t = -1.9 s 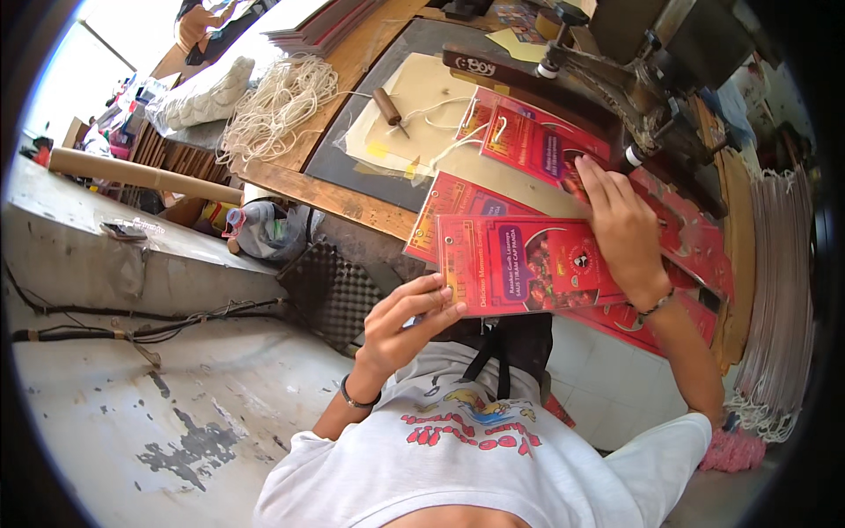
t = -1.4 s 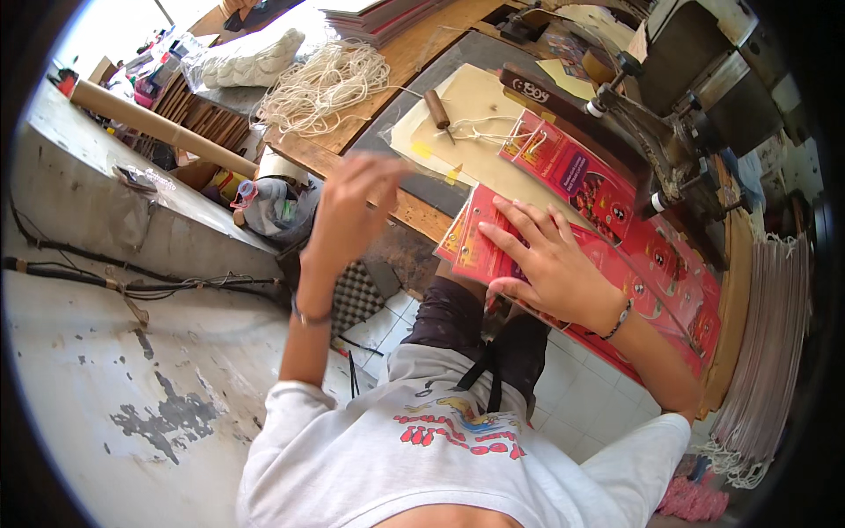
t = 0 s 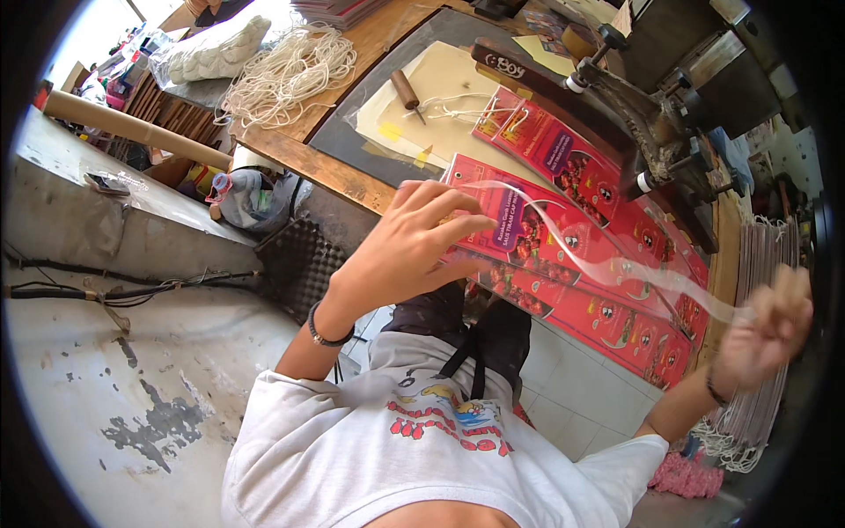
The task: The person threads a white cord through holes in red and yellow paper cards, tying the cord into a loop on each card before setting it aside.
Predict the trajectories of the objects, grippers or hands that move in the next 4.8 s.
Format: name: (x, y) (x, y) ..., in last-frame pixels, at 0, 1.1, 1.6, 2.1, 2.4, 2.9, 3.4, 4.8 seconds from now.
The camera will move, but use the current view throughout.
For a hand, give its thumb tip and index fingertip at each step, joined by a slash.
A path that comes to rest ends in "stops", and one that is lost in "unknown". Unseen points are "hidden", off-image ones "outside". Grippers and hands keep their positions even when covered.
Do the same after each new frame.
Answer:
red and yellow printed card: (570, 253) (560, 298) stops
white cord: (601, 271) (585, 288) (581, 290) (581, 290) (584, 289) (584, 288) (582, 288) (590, 301)
left hand: (474, 272)/(491, 224) (468, 330)/(465, 307) (442, 307)/(452, 276) (448, 301)/(460, 279) (451, 298)/(457, 274) (451, 297)/(457, 274) (449, 297)/(461, 279) (436, 282)/(455, 274)
right hand: (803, 298)/(797, 287) (483, 278)/(480, 267) (476, 292)/(470, 279) (485, 300)/(474, 283) (483, 296)/(475, 282) (483, 292)/(471, 275) (481, 290)/(468, 271) (481, 298)/(460, 278)

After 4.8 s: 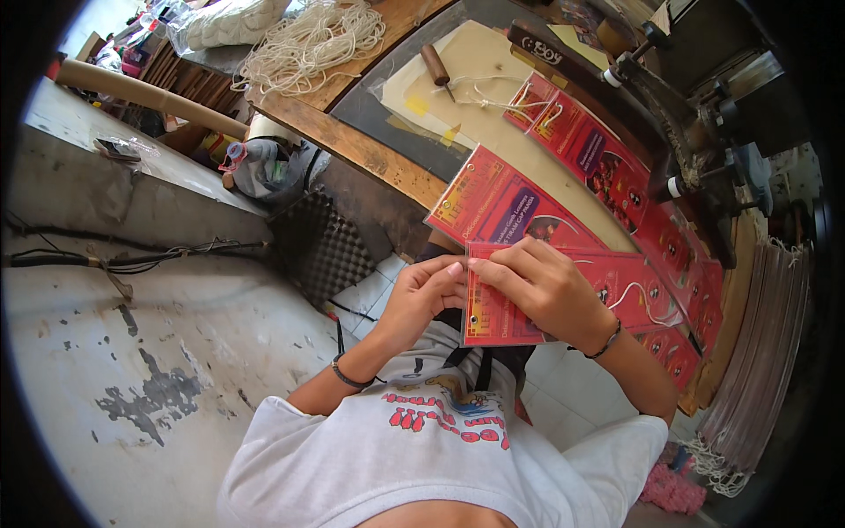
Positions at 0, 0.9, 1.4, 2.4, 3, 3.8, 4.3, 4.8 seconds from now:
white cord: (611, 305) (614, 297) (611, 299) (624, 291) (622, 290) (605, 305) stops
left hand: (456, 267)/(475, 261) (459, 272)/(477, 261) (465, 282)/(479, 260) (453, 275)/(470, 268) (462, 266)/(476, 268) (440, 265)/(464, 267) (464, 281)/(463, 252) (451, 269)/(451, 256)
right hand: (501, 288)/(482, 266) (503, 289)/(487, 271) (499, 291)/(488, 270) (494, 314)/(485, 280) (501, 289)/(503, 275) (494, 285)/(487, 271) (494, 278)/(491, 256) (497, 280)/(489, 257)

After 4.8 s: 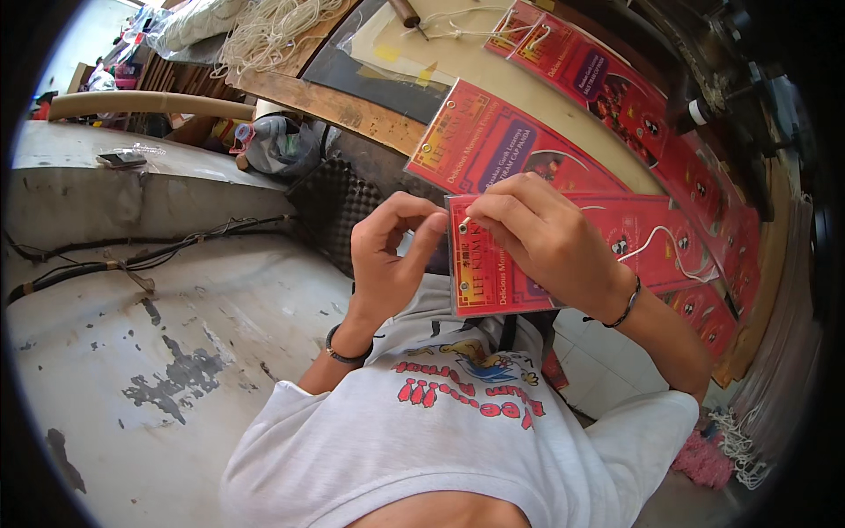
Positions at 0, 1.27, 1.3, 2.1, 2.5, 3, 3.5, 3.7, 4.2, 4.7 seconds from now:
white cord: (623, 257) (594, 211) (593, 210) (644, 249) (635, 258) (587, 209) (588, 210) (584, 207) stops
left hand: (443, 220)/(441, 206) (452, 231)/(474, 223) (453, 230)/(475, 223) (449, 222)/(466, 219) (471, 219)/(486, 217) (471, 218)/(483, 217) (462, 217)/(486, 221) (478, 215)/(498, 217) (468, 214)/(495, 214) (474, 205)/(499, 214)
right hand: (495, 230)/(481, 204) (511, 259)/(477, 224) (512, 259)/(476, 223) (510, 250)/(481, 217) (506, 263)/(487, 224) (534, 304)/(512, 231) (556, 279)/(523, 225) stops

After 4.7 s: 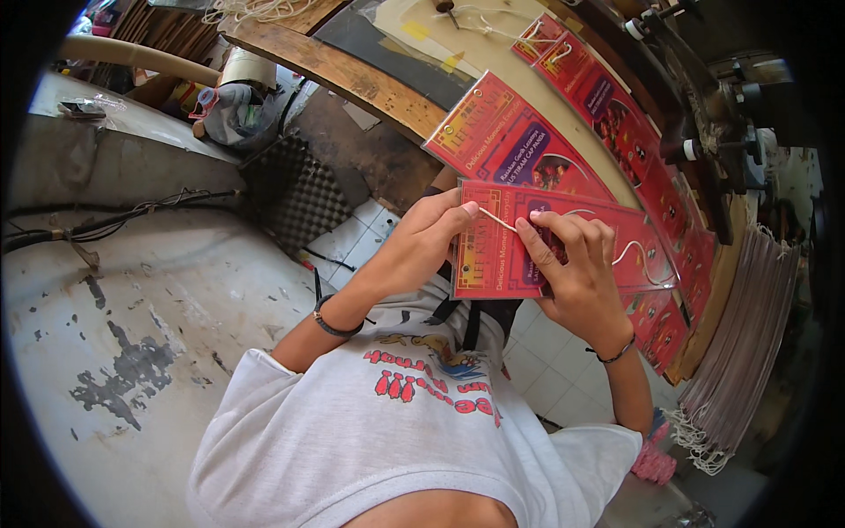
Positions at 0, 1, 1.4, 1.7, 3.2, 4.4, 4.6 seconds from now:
red and yellow printed card: (570, 246) (579, 245) (583, 244) (578, 244) (581, 239) (591, 245) (592, 244)
white cord: (573, 214) (554, 258) (556, 254) (563, 255) (548, 240) stops
wooden-handled awl: (445, 5) (445, 5) outside (529, 15) (528, 165) (529, 156) (529, 157)
left hand: (479, 199)/(495, 210) (474, 233)/(475, 198) (476, 228)/(469, 215) (455, 220)/(456, 195) (473, 199)/(452, 187) (449, 215)/(457, 195) (450, 210)/(453, 193)
right hand: (538, 277)/(519, 223) (522, 77)/(512, 49) outside (493, 23)/(503, 16) (531, 177)/(525, 143) (526, 170)/(525, 142) (526, 170)/(526, 144)

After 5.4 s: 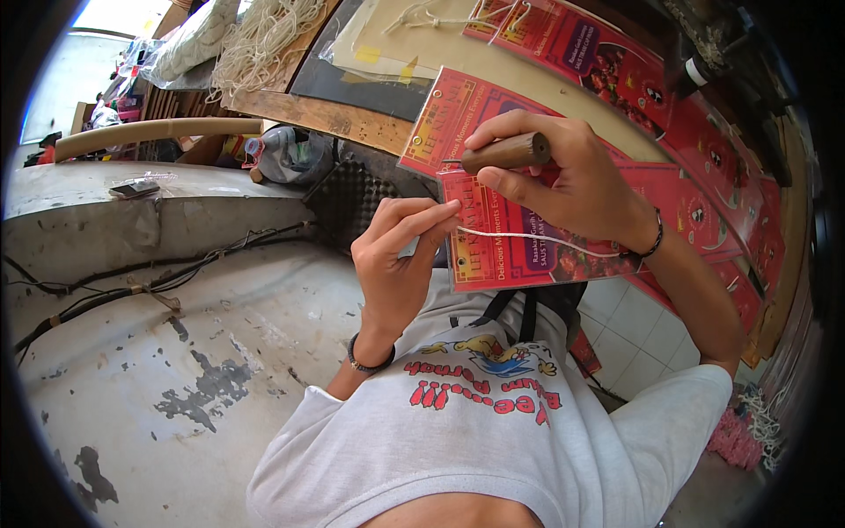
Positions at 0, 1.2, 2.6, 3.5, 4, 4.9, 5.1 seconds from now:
white cord: (554, 240) (585, 251) (556, 245) (546, 240) stops
left hand: (454, 224)/(451, 203) (482, 239)/(466, 197) (451, 231)/(456, 216) (450, 235)/(448, 222) (450, 236)/(450, 219) (455, 233)/(454, 220) (454, 227)/(451, 211)

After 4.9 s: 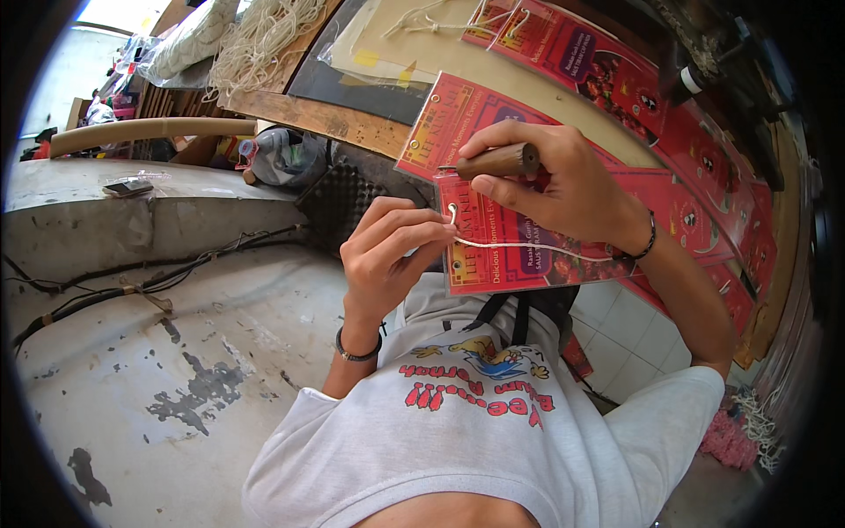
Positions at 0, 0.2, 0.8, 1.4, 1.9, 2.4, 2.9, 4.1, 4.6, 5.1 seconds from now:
white cord: (541, 247) (541, 242) (541, 238) (538, 238) (539, 238) (536, 237) (462, 225) (492, 242) (495, 241) (486, 239)
wooden-handled awl: (496, 162) (496, 163) (503, 179) (505, 179) (503, 181) (502, 184) (495, 205) (505, 208) (499, 194) (491, 206)
left hand: (450, 237)/(450, 224) (449, 231)/(446, 215) (444, 228)/(442, 217) (443, 230)/(440, 220) (444, 230)/(441, 220) (444, 230)/(441, 220) (446, 231)/(438, 213) (457, 214)/(459, 200) stops
right hand: (482, 184)/(474, 156) (481, 183)/(474, 156) (490, 200)/(479, 173) (492, 202)/(484, 178) (491, 203)/(485, 181) (489, 207)/(482, 182) (483, 227)/(477, 200) (483, 233)/(479, 210) (483, 220)/(486, 209) (473, 235)/(472, 211)

